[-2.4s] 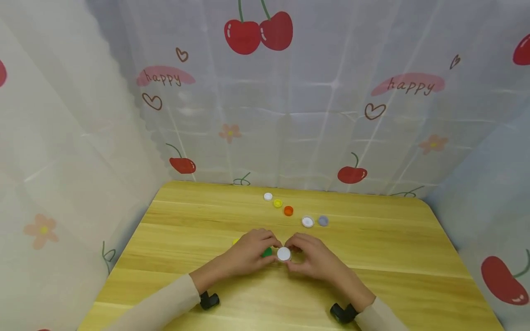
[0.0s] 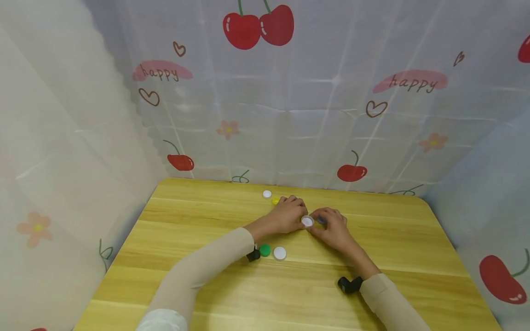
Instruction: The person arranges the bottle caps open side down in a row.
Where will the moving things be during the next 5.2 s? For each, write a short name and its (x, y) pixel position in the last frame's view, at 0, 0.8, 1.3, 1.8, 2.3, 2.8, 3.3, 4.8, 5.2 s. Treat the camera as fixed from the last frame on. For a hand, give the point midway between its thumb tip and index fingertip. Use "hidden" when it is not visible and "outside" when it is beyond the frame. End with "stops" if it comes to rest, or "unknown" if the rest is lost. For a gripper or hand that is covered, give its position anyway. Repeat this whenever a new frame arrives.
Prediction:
large white bottle cap: (307, 222) (301, 231) (295, 239) (295, 239) (293, 242) (291, 242) (291, 240) (292, 244) (292, 247)
left hand: (309, 222) (302, 234) (294, 241) (288, 240) (288, 244) (286, 243) (286, 242) (289, 248) (290, 249)
right hand: (311, 223) (305, 233) (299, 241) (299, 241) (298, 245) (303, 235) (298, 242) (296, 247) (296, 249)

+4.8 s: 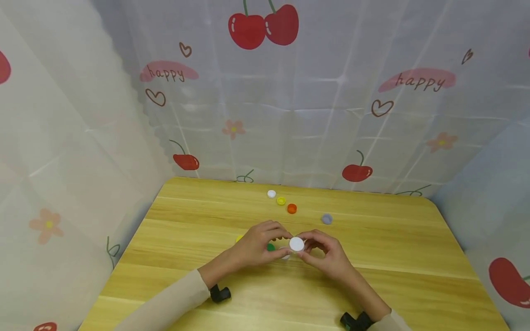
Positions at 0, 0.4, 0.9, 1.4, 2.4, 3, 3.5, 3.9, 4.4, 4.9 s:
large white bottle cap: (296, 244) (297, 247) (301, 254) stops
pale blue bottle cap: (326, 219) (326, 219) (326, 219) (326, 219) (326, 219) (326, 219) (326, 219) (326, 221) (318, 231) (300, 250)
left hand: (294, 247) (294, 249) (300, 255) (301, 255) (313, 229) (324, 214) (326, 220) (327, 221) (320, 231) (302, 251)
right hand: (301, 247) (300, 249) (303, 257) (303, 256) (319, 238) (331, 217) (329, 221) (330, 221) (323, 233) (306, 252)

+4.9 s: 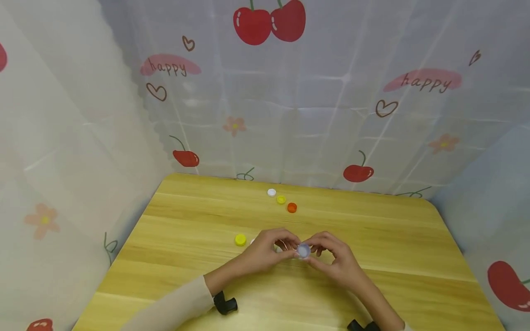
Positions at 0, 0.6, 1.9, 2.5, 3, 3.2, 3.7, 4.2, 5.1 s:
pale blue bottle cap: (303, 250) (302, 251) (297, 247) (296, 252) (298, 254) (301, 253) (299, 252) (311, 254) (320, 254)
left hand: (303, 250) (300, 253) (296, 250) (295, 254) (296, 256) (296, 255) (297, 255) (310, 256) (320, 255)
right hand: (307, 252) (305, 252) (308, 249) (302, 254) (302, 255) (302, 255) (301, 256) (312, 258) (321, 256)

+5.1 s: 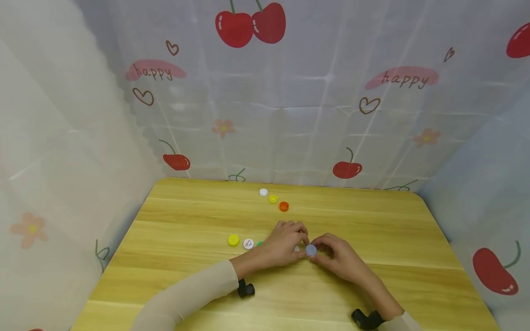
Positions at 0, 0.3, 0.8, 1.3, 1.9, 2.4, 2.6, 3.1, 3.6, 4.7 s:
orange bottle cap: (284, 206) (284, 206) (284, 206) (284, 206) (284, 206) (284, 207) (284, 208) (290, 218) (289, 233) (290, 239)
left hand: (311, 251) (310, 252) (306, 243) (283, 206) (284, 207) (286, 208) (286, 210) (291, 220) (290, 235) (288, 238)
right hand: (312, 252) (311, 253) (311, 249) (299, 221) (288, 208) (286, 209) (287, 210) (292, 220) (293, 236) (292, 240)

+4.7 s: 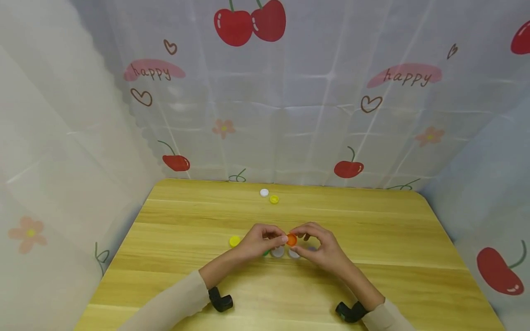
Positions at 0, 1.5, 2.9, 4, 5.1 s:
orange bottle cap: (291, 240) (292, 238) (328, 253) stops
left hand: (290, 239) (289, 242) (328, 254) (312, 242) (274, 202)
right hand: (294, 241) (295, 241) (330, 255) (327, 250) (277, 203)

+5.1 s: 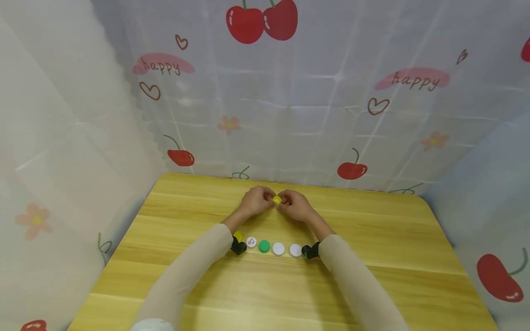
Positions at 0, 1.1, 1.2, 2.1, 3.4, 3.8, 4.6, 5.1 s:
small yellow bottle cap: (277, 200) (279, 206) (282, 207) (293, 225) (296, 232) (293, 228) (292, 232) (295, 234)
left hand: (277, 200) (280, 208) (282, 208) (293, 227) (293, 232) (289, 228) (290, 231) (292, 235)
right hand: (280, 202) (283, 207) (285, 208) (298, 228) (301, 234) (299, 229) (297, 233) (297, 236)

